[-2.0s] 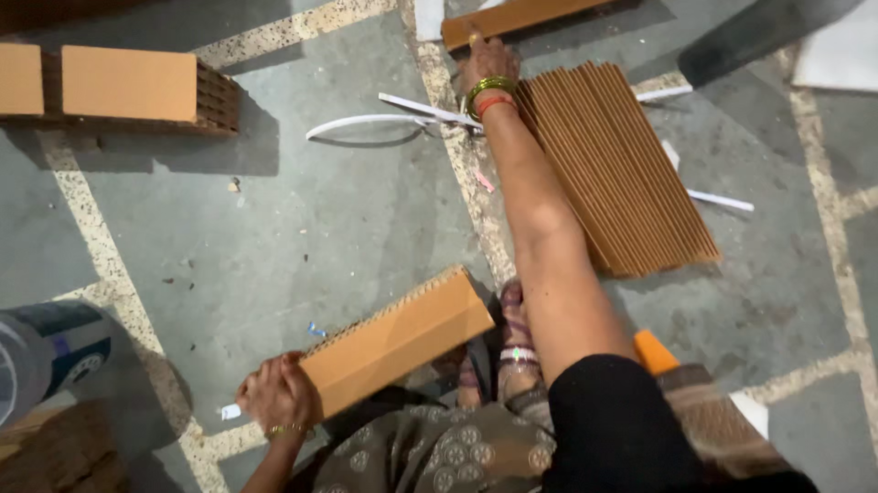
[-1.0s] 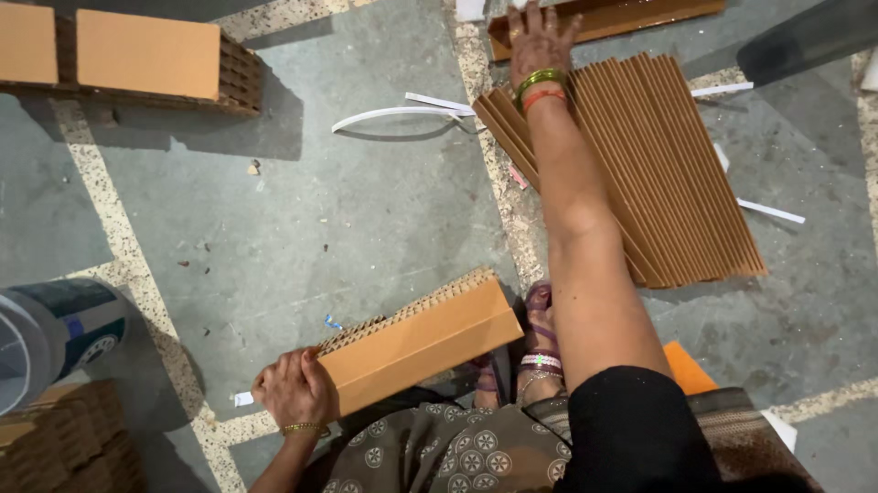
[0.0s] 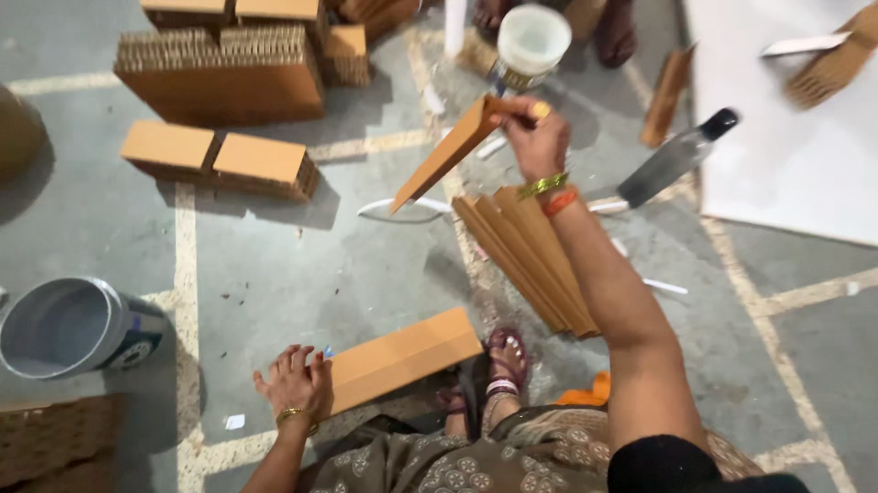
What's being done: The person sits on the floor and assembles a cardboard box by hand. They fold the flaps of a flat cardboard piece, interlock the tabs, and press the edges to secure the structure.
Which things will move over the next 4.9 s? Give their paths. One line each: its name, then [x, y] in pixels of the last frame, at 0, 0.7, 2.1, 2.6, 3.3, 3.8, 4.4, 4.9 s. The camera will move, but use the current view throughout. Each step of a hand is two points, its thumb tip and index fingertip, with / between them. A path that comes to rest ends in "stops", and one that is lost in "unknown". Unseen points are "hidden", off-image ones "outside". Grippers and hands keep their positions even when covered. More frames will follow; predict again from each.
L-shaped cardboard edge strip: [446, 153] [419, 379] [346, 378] [356, 362] [354, 392] [348, 390] [330, 376] [308, 399]
long honeycomb cardboard block: [391, 362] [336, 472] stops
left hand: [316, 360]/[309, 352] [441, 410]/[434, 352] [377, 418]/[366, 346] [381, 411]/[373, 344] [371, 424]/[344, 360] [362, 394]/[345, 361] [294, 377]/[282, 326] [296, 411]/[277, 353]
right hand: [497, 117]/[502, 106] [407, 355]/[398, 333] [397, 418]/[392, 333] [395, 407]/[402, 323] [394, 426]/[395, 361] [383, 420]/[392, 381] [375, 405]/[382, 360] [328, 421]/[325, 358]

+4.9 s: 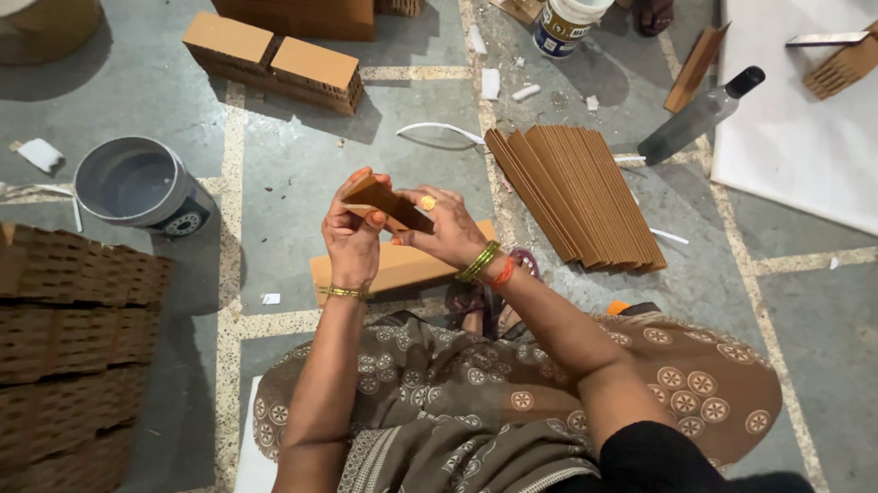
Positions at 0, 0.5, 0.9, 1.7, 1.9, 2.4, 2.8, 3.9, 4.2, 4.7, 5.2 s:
L-shaped cardboard edge strip: [390, 208] [382, 214] [421, 190] [424, 187] [434, 184] [440, 186] [446, 186] [469, 167] [453, 157] [450, 178] [455, 140]
left hand: [381, 213]/[365, 172] [383, 198]/[374, 183] [432, 226]/[429, 213] [431, 221]/[420, 204] [445, 238]/[425, 191] [447, 244]/[441, 213] [442, 245]/[441, 219] [442, 245]/[435, 216] [440, 243]/[441, 223] [436, 234]/[438, 225] [443, 242]/[441, 226]
right hand: [395, 243]/[396, 194] [392, 232]/[404, 221] [423, 189]/[431, 168] [424, 208]/[429, 177] [432, 206]/[440, 172] [443, 210]/[450, 182] [433, 234]/[438, 185] [453, 201]/[455, 184] [435, 233]/[440, 193] [431, 231]/[437, 215] [438, 229]/[450, 177]

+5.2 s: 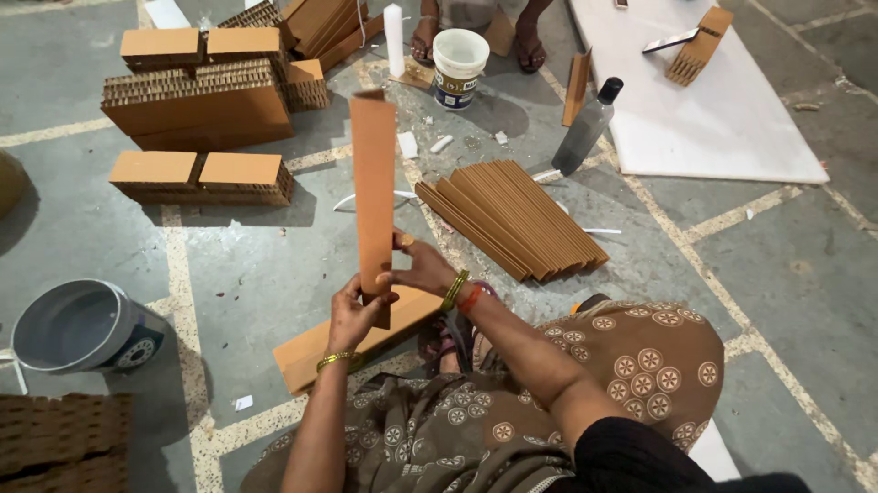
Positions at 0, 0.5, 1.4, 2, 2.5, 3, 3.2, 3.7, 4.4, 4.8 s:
L-shaped cardboard edge strip: [375, 199] [367, 189] [354, 184] [398, 168] [386, 174] [383, 189] [403, 191] [392, 189] [373, 228] [366, 222]
right hand: [381, 281]/[380, 231] [383, 276]/[380, 246] [377, 281]/[374, 252] [387, 278]/[392, 262] [396, 256]/[394, 232] [380, 278]/[378, 250] [381, 277]/[383, 259] [385, 263]/[389, 230] [380, 276]/[379, 263] [374, 280]/[380, 227]

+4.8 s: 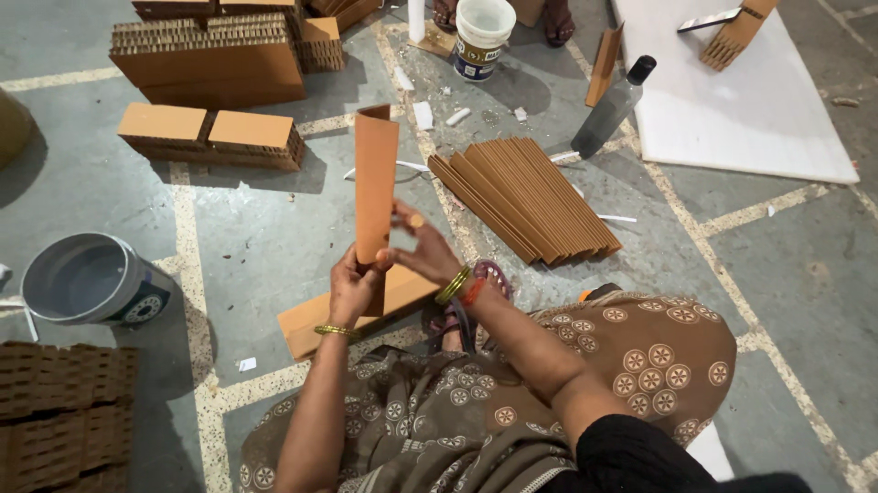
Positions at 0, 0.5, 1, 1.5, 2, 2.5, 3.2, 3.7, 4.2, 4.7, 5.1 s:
L-shaped cardboard edge strip: [375, 194] [387, 226] [377, 210] [388, 227] [377, 233] [407, 230] [387, 270] [409, 245] [424, 242] [421, 251] [408, 243]
left hand: [381, 263]/[379, 245] [390, 267]/[390, 251] [387, 263]/[380, 246] [393, 260]/[392, 243] [376, 270]/[379, 249] [398, 264]/[384, 254] [397, 276]/[390, 259] [340, 274]/[331, 249] [360, 272]/[349, 264] [362, 277]/[353, 269] [334, 271]/[330, 263]
right hand: [380, 256]/[389, 201] [389, 250]/[391, 230] [390, 245]/[400, 191] [396, 240]/[396, 230] [401, 232]/[413, 172] [427, 219]/[436, 203] [411, 267]/[402, 250] [440, 243]/[438, 229] [455, 230]/[454, 224] [462, 254]/[453, 232] [478, 215]/[475, 211]

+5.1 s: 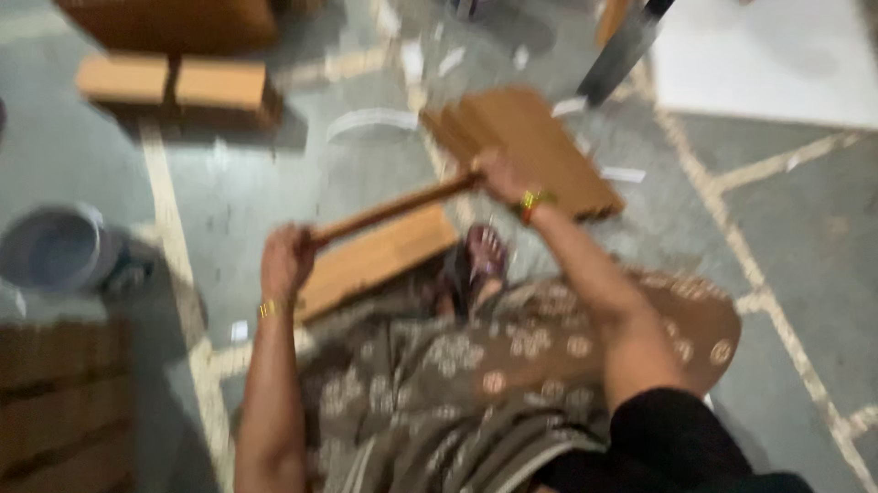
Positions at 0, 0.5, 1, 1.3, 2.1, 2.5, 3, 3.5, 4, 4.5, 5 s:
L-shaped cardboard edge strip: [395, 208] [350, 218] [353, 239] [355, 243] [351, 240] [350, 241] [356, 247] stops
left hand: [316, 241]/[312, 232] [281, 254]/[272, 242] [286, 267]/[281, 260] [287, 266]/[285, 260] [341, 319]/[310, 246] [336, 319]/[319, 245] [327, 314]/[304, 247] [322, 290]/[303, 246] [320, 286]/[307, 248] [319, 279]/[307, 251] [323, 294]/[310, 255]
right hand: [470, 175]/[467, 171] [418, 193]/[409, 177] [416, 210]/[407, 201] [416, 212]/[407, 204] [432, 265]/[394, 209] [438, 264]/[392, 214] [434, 255]/[401, 208] [438, 257]/[407, 210] [436, 256]/[407, 210] [408, 236]/[398, 213] [413, 270]/[383, 219]

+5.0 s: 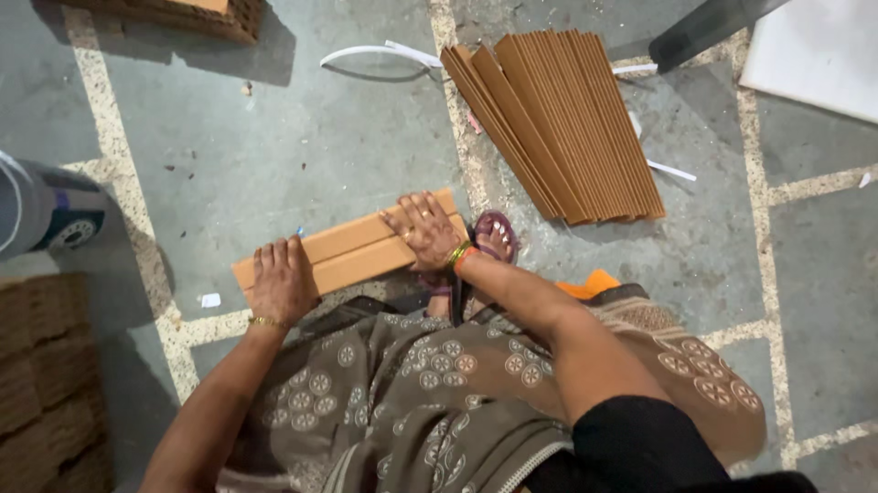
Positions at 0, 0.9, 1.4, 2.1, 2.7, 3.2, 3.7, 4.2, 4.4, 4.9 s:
left hand: [305, 284]/[291, 238] [385, 276]/[359, 212] [319, 287]/[306, 227] [300, 297]/[281, 236] [277, 318]/[248, 247] [272, 303]/[250, 240] [184, 269]/[163, 259] [260, 261]/[243, 246] [255, 258]/[245, 248] [256, 258]/[226, 237]
right hand: [409, 268]/[382, 208] [438, 260]/[404, 203] [439, 253]/[406, 195] [370, 280]/[331, 222] [435, 254]/[396, 200] [433, 250]/[399, 196] [440, 205]/[448, 149] [438, 189]/[442, 163] [443, 194]/[445, 174] [431, 192]/[438, 169]

